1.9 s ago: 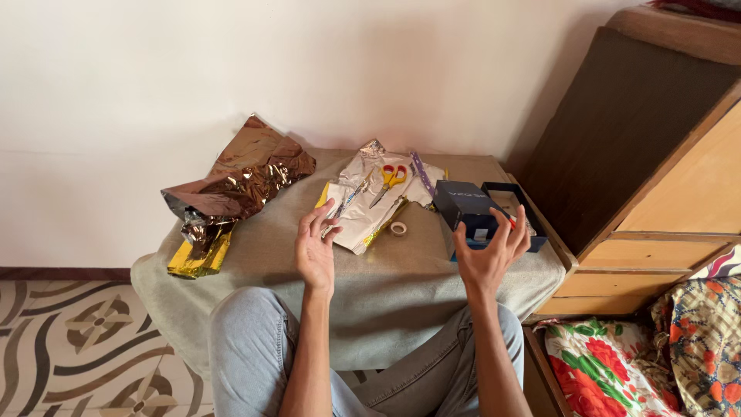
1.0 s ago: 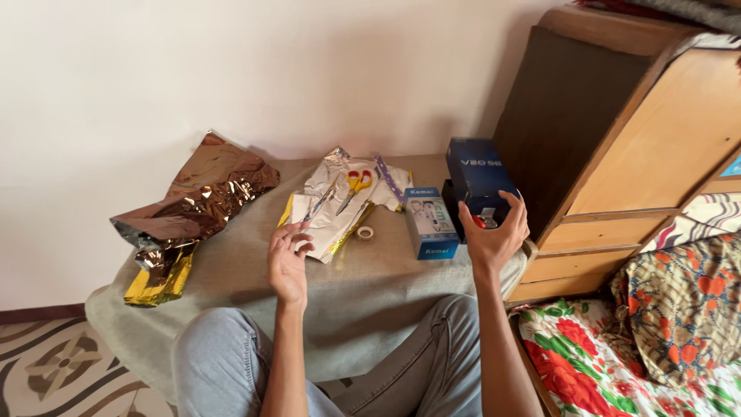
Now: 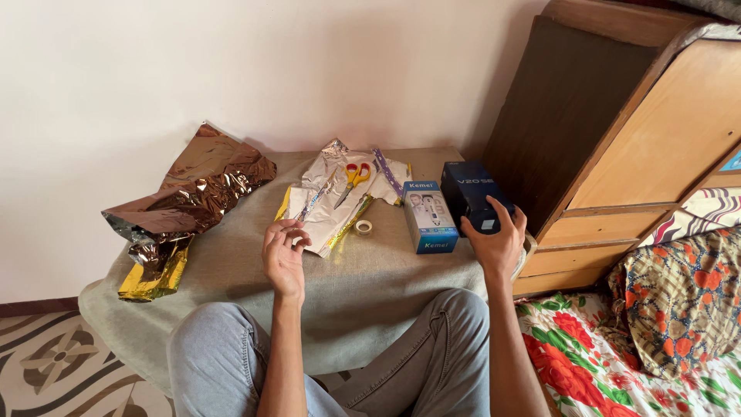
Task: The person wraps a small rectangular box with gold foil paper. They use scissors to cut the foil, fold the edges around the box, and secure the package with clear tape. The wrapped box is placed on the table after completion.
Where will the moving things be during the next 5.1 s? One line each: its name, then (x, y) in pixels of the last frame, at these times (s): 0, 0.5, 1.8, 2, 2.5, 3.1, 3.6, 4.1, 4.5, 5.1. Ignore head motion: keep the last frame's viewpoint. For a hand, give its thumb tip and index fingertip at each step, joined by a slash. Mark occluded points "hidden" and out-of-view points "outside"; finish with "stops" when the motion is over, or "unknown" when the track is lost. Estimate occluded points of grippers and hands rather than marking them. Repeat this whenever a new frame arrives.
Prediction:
dark blue phone box lid: (474, 195) (472, 203) (457, 211) stops
blue and white Kemei box: (430, 215) (430, 215) (489, 185) (485, 190) stops
gold and silver foil sheet: (338, 199) (338, 199) (338, 199) (338, 199) (338, 199) (336, 200) (346, 206) (348, 207) (352, 210) (342, 206)
small clear tape roll: (364, 226) (364, 226) (364, 226) (364, 226) (364, 226) (391, 223) (409, 221) (426, 218) stops
left hand: (278, 236)/(290, 223) (285, 235)/(294, 226) (289, 235)/(298, 230) (284, 235)/(298, 229) (301, 233)/(314, 229) (351, 253)/(351, 245) (392, 261)/(381, 233) (318, 244)/(318, 231) (312, 251)/(309, 239) (332, 244)/(326, 238)
right hand: (464, 220)/(491, 198) (459, 235)/(483, 210) (474, 211)/(508, 190) (472, 213)/(506, 194) (391, 242)/(397, 223) (391, 225)/(395, 227) (405, 227)/(408, 216) (380, 250)/(377, 240) (408, 239)/(399, 232) (362, 210)/(369, 205)

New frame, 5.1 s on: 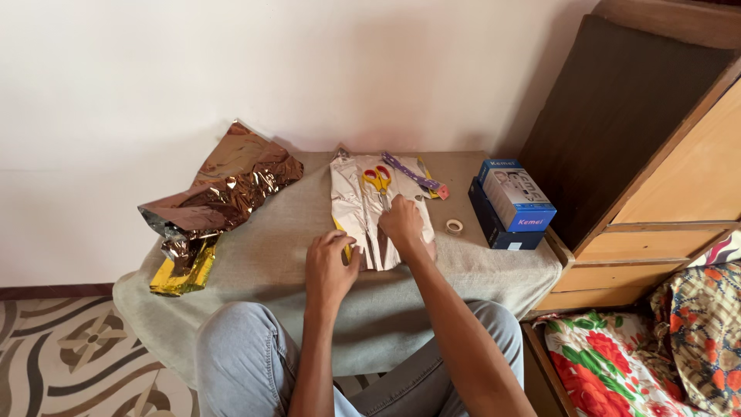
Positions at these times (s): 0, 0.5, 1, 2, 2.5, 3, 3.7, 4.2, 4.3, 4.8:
blue and white Kemei box: (515, 195) (515, 195) (515, 195) (527, 193) (465, 184) (382, 204) (363, 221) stops
gold and silver foil sheet: (373, 212) (375, 216) (383, 224) stops
yellow and red scissors: (380, 184) (386, 182) (359, 207) (317, 218) (327, 219) (344, 232) (306, 241) (302, 245) (302, 244) (310, 244)
left hand: (358, 247)/(352, 241) (348, 251)/(349, 241) (367, 243)/(350, 201) (322, 227)/(320, 209) (341, 230)/(326, 218) (363, 257)/(337, 241) (311, 248)/(298, 256) (306, 252)/(293, 262) (308, 251)/(290, 249) (320, 249)/(297, 251)
right hand: (389, 213)/(396, 207) (394, 198)/(404, 203) (415, 210)/(407, 219) (508, 213)/(562, 201) (456, 214)/(504, 193) (395, 232)/(425, 196) (391, 242)/(401, 199) (390, 251)/(398, 207) (390, 252)/(399, 206) (386, 253)/(395, 202)

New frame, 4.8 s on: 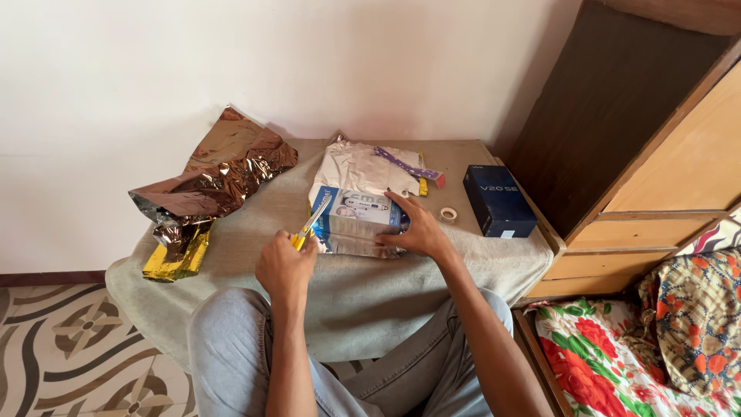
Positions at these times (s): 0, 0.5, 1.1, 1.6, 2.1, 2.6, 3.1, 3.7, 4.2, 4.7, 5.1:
blue and white Kemei box: (358, 214) (356, 218) (342, 209) (342, 211) (355, 209) (365, 205) (360, 209) stops
gold and silver foil sheet: (364, 178) (378, 194) (382, 194) (381, 191) (385, 197) (392, 182) (391, 190) (372, 181) (383, 189) stops
yellow and red scissors: (303, 233) (299, 229) (303, 226) (301, 217) (309, 222) (308, 223) (314, 214) (316, 234) (314, 216) (311, 217) (323, 220)
left hand: (314, 239)/(291, 241) (309, 230)/(284, 234) (317, 234)/(292, 232) (310, 220)/(290, 221) (315, 227)/(300, 225) (314, 225)/(295, 228) (314, 222)/(306, 217) (318, 242)/(304, 243) (327, 216)/(305, 223) (320, 221)/(305, 217) (329, 230)/(318, 215)
right hand: (380, 243)/(389, 192) (362, 254)/(391, 210) (358, 245)/(391, 204) (346, 243)/(356, 208) (340, 243)/(349, 216) (335, 249)/(352, 223) (394, 230)/(405, 217) (389, 195)/(379, 182) (388, 213)/(386, 198) (368, 225)/(366, 208) (354, 245)/(351, 217)

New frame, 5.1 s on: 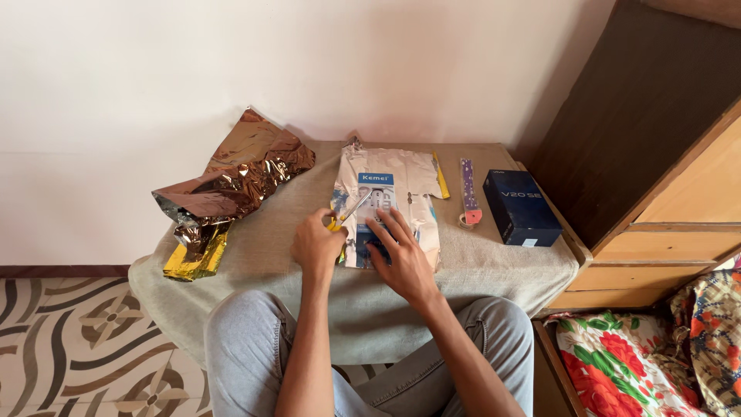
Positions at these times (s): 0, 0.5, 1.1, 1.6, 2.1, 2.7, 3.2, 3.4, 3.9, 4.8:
blue and white Kemei box: (375, 210) (379, 209) (384, 209) (382, 210) (385, 210) (389, 208) stops
gold and silver foil sheet: (402, 195) (404, 196) (409, 194) (409, 190) (410, 184) (412, 182) (401, 161) (413, 174) (417, 177) (422, 178)
yellow and red scissors: (339, 220) (331, 216) (327, 214) (328, 214) (346, 213) (357, 214) (360, 217) (361, 217) stops
left hand: (344, 230)/(334, 214) (335, 224)/(328, 224) (335, 217)/(327, 220) (341, 214)/(335, 210) (358, 213)/(358, 220) (368, 209)/(365, 218) (366, 219)/(369, 213) (366, 223)/(367, 215) (367, 224)/(370, 208) (368, 225)/(373, 207)
right hand: (370, 246)/(368, 218) (374, 247)/(369, 221) (378, 245)/(376, 224) (378, 246)/(377, 226) (380, 247)/(377, 226) (384, 247)/(378, 225) (386, 180)/(388, 173) (352, 177)/(369, 178) (375, 169)/(380, 172) (373, 162)/(382, 172)

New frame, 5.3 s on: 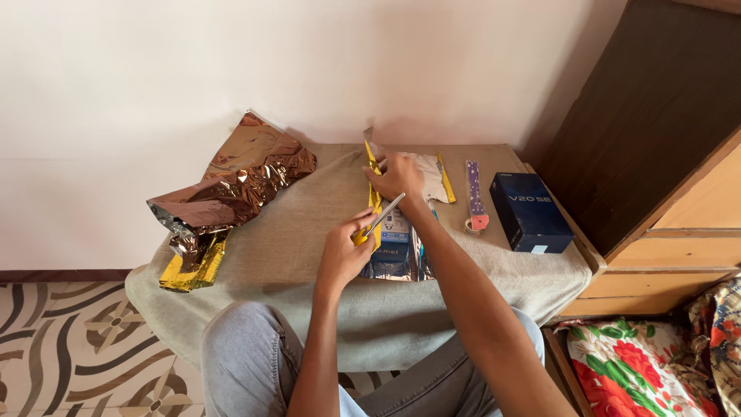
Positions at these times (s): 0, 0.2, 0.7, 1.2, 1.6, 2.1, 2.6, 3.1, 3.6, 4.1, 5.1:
gold and silver foil sheet: (428, 183) (428, 181) (407, 169) (415, 191) stops
yellow and red scissors: (367, 229) (367, 229) (366, 228) (368, 230) (361, 243) (371, 265) (364, 242) (363, 242) (363, 243) (363, 244) (369, 242)
left hand: (371, 235)/(375, 214) (371, 235)/(375, 214) (378, 232)/(377, 228) (378, 233)/(369, 226) (369, 242)/(374, 228) (367, 277)/(368, 212) (362, 249)/(362, 225) (361, 250)/(365, 226) (364, 247)/(365, 226) (373, 248)/(365, 228) (379, 245)/(366, 230)
right hand: (370, 169)/(380, 163) (376, 169)/(381, 157) (402, 190)/(395, 180) (384, 293)/(387, 272) (389, 293)/(393, 279) (392, 266)/(386, 250) (387, 261)/(382, 250) (382, 261)/(378, 249) (380, 260)/(378, 247) (383, 256)/(382, 246) (381, 257)/(387, 252)

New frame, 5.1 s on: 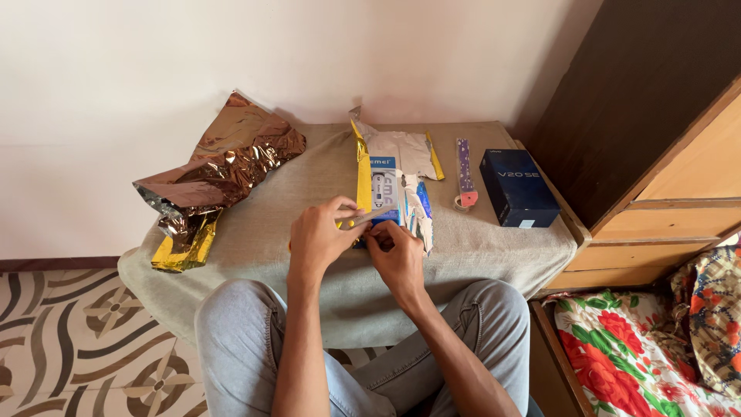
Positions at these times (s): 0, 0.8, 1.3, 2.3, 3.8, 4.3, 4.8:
right hand: (369, 235)/(375, 231) (386, 240)/(390, 227) (412, 263)/(407, 252) (388, 246)/(382, 237) (382, 229)/(385, 214) stops

